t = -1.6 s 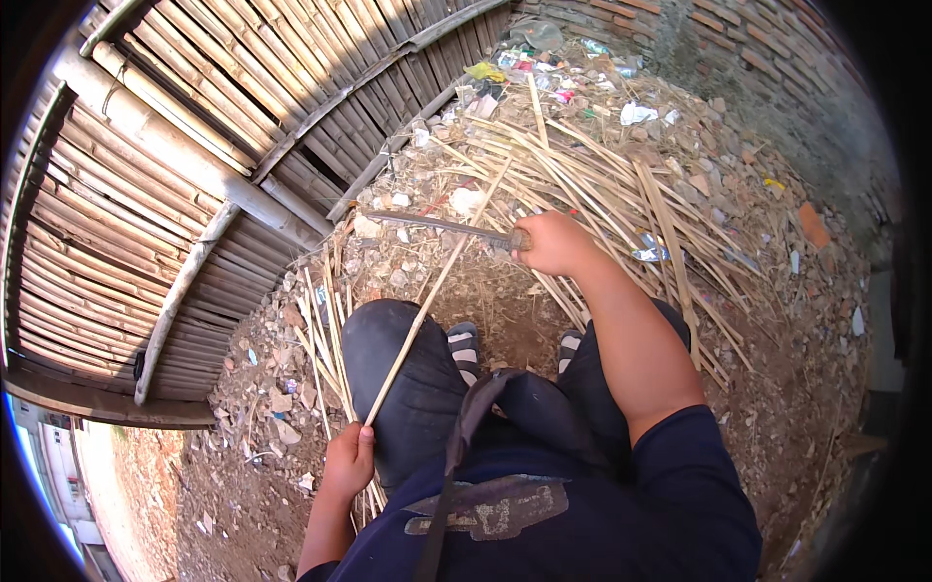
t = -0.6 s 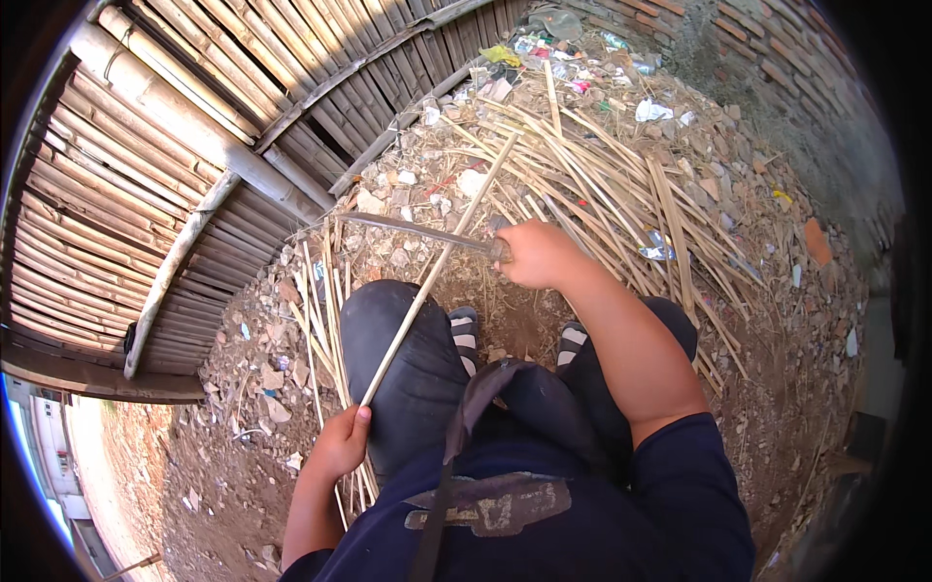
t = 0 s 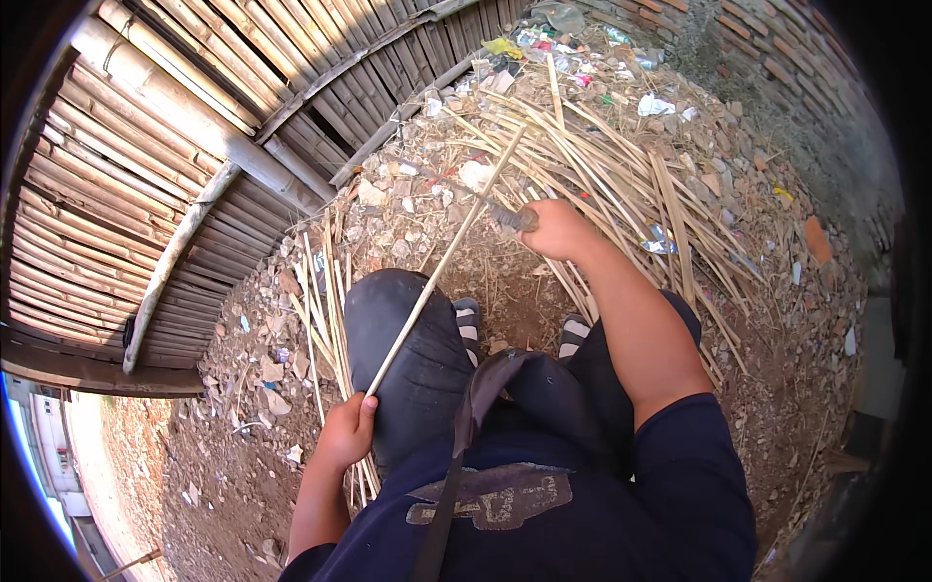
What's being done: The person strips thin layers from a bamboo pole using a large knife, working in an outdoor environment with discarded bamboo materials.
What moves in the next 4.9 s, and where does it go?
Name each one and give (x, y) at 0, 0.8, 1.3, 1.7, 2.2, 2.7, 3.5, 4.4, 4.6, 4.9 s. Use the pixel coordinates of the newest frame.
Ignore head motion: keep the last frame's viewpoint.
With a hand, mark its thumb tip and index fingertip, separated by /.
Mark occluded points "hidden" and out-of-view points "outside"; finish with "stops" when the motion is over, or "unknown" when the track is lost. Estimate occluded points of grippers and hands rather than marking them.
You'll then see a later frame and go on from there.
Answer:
large knife with wooden handle: (462, 189) (441, 219) (444, 217) (432, 229) (422, 226) (416, 257) (444, 200) (424, 230) (419, 251) (404, 270)
right hand: (526, 243)/(523, 231) (523, 246)/(520, 228) (516, 252)/(513, 233) (505, 267)/(502, 250) (507, 259)/(503, 245) (497, 271)/(492, 252) (508, 248)/(506, 236) (498, 266)/(495, 247) (498, 275)/(495, 257) (490, 273)/(490, 255)

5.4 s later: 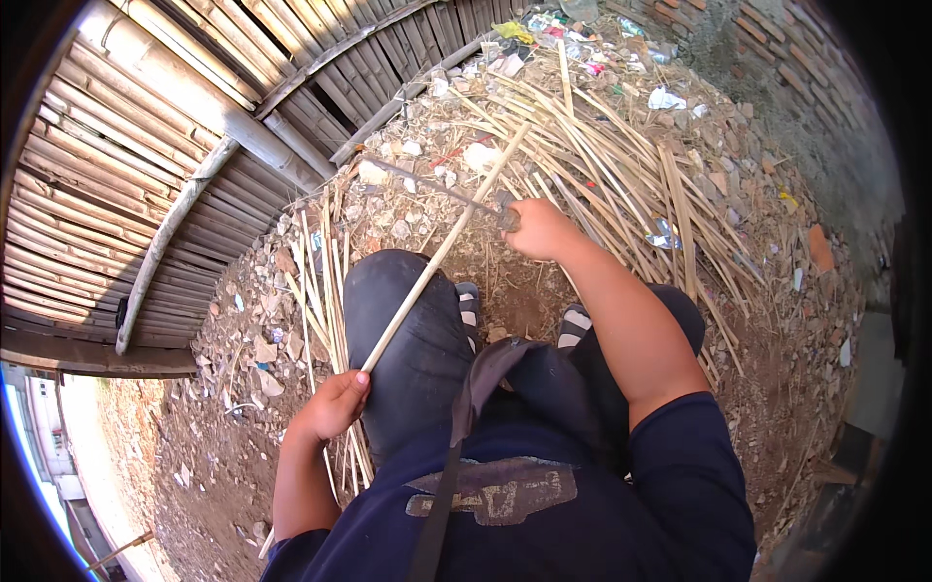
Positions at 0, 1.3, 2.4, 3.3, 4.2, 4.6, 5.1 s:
large knife with wooden handle: (443, 189) (414, 242) (402, 264) (435, 221) (423, 226) (426, 219) (435, 205)
left hand: (363, 373)/(361, 405) (371, 387)/(364, 404) (373, 385)/(363, 404) (366, 390)/(360, 395) (367, 371)/(358, 382) stops
right hand: (508, 240)/(504, 229) (491, 265)/(495, 242) (494, 268)/(489, 245) (514, 251)/(513, 234) (507, 255)/(504, 234) (514, 251)/(507, 224) (515, 248)/(508, 230)

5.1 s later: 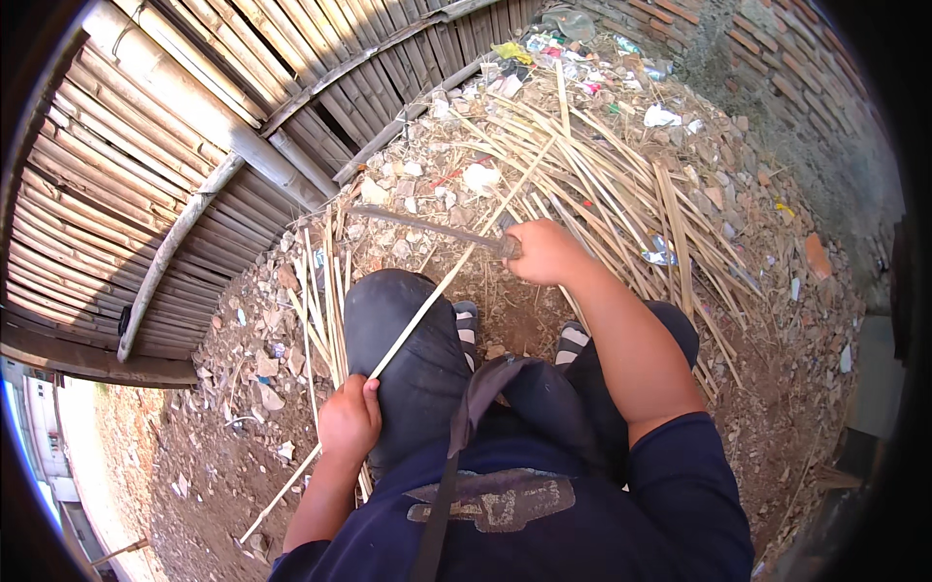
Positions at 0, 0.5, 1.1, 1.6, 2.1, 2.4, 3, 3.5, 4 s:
large knife with wooden handle: (438, 227) (464, 200) (428, 257) (444, 233) (426, 229) (427, 236) (462, 200) (437, 209) (422, 246)
right hand: (515, 269)/(508, 252) (526, 254)/(524, 237) (520, 275)/(514, 256) (516, 267)/(515, 254) (516, 261)/(514, 249) (509, 271)/(508, 258) (527, 257)/(523, 246) (520, 256)/(518, 243) (513, 263)/(510, 246)

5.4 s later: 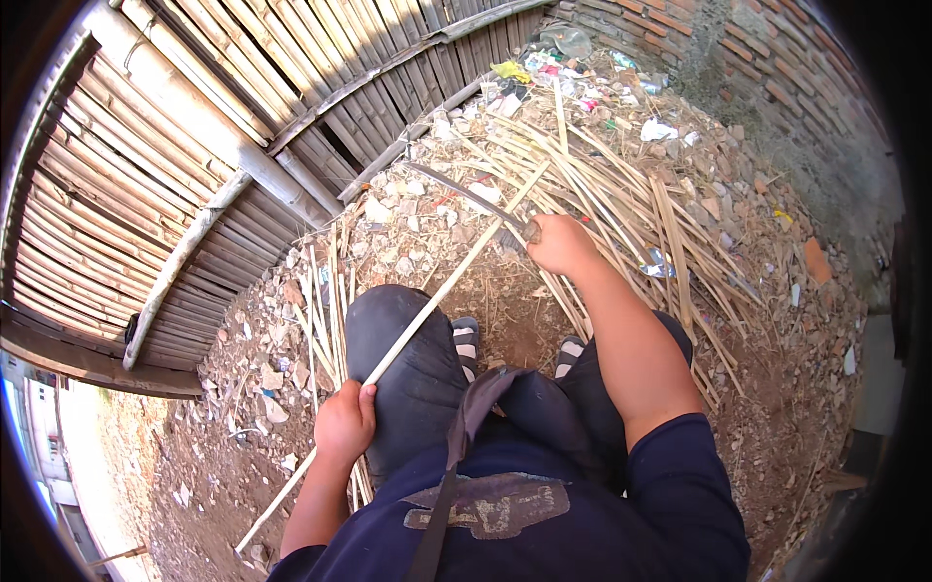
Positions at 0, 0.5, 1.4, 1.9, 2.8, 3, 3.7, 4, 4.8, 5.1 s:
large knife with wooden handle: (472, 196) (441, 218) (493, 182) (448, 234) (418, 248) (468, 210) (460, 212) (505, 152) (640, 130) (635, 136)
long thin bamboo strip: (400, 343) (401, 334) (405, 333) (395, 350) (390, 343) (390, 343) (387, 342) (374, 347) (424, 387) (483, 416)
left hand: (369, 386)/(358, 400) (369, 387)/(359, 400) (367, 384)/(356, 400) (352, 416)/(343, 428) (350, 413)/(342, 423) (350, 400)/(342, 413) (340, 406)/(331, 417) (331, 406)/(323, 418) (454, 502)/(415, 418) (512, 563)/(481, 433)
right hand: (529, 247)/(529, 233) (515, 264)/(513, 249) (547, 239)/(546, 225) (531, 269)/(521, 255) (510, 274)/(508, 257) (532, 255)/(530, 244) (532, 253)/(527, 240) (548, 222)/(552, 206) (604, 183)/(614, 191) (600, 178)/(611, 186)

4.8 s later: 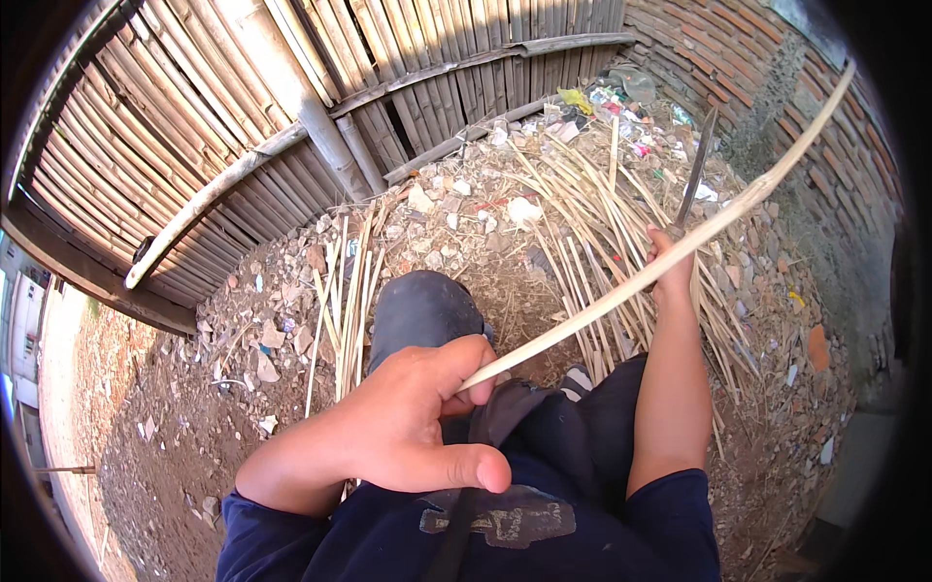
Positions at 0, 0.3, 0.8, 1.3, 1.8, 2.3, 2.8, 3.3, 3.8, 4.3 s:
large knife with wooden handle: (692, 186) (686, 190) (668, 191) (674, 188) (584, 176) (528, 215) (516, 224) (497, 246) (470, 264) (483, 262)
long thin bamboo strip: (488, 371) (539, 409) (530, 414) (481, 364) (391, 357) (404, 362) (412, 359) (413, 355) stops
left hand: (506, 486)/(461, 403) (549, 552)/(528, 426) outside/(531, 426) (513, 402)/(471, 393) (369, 393)/(355, 409) (360, 408)/(347, 416) (369, 404)/(353, 413) (368, 396)/(349, 403) stops
right hand: (649, 226)/(656, 236) (647, 221)/(654, 231) (634, 225)/(643, 233) (638, 225)/(644, 232) (600, 247)/(608, 242) (570, 278)/(576, 263) (561, 288)/(567, 274) (554, 298)/(555, 283) (552, 301)/(550, 287) (560, 296)/(560, 282)

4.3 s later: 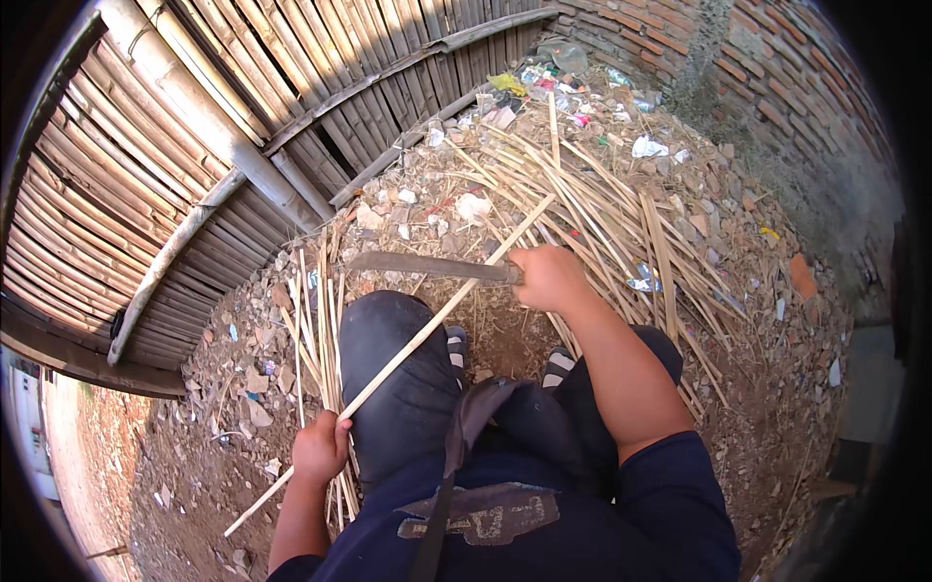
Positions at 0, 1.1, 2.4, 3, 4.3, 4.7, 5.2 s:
large knife with wooden handle: (440, 266) (465, 223) (441, 225) (485, 175) (479, 238) (467, 236) (420, 288)
long thin bamboo strip: (392, 365) (378, 360) (400, 346) (417, 341) (427, 324) (429, 315) (421, 312)
left hand: (347, 421)/(332, 430) (329, 415)/(314, 425) (364, 396)/(355, 408) (372, 399)/(359, 404) (375, 383)/(359, 400) (366, 381)/(349, 395) (365, 383)/(349, 398)
right hand: (523, 285)/(521, 271) (540, 264)/(538, 248) (492, 275)/(501, 257) (490, 260)/(493, 257) (536, 282)/(545, 265) (522, 287)/(528, 270) (498, 298)/(500, 284)

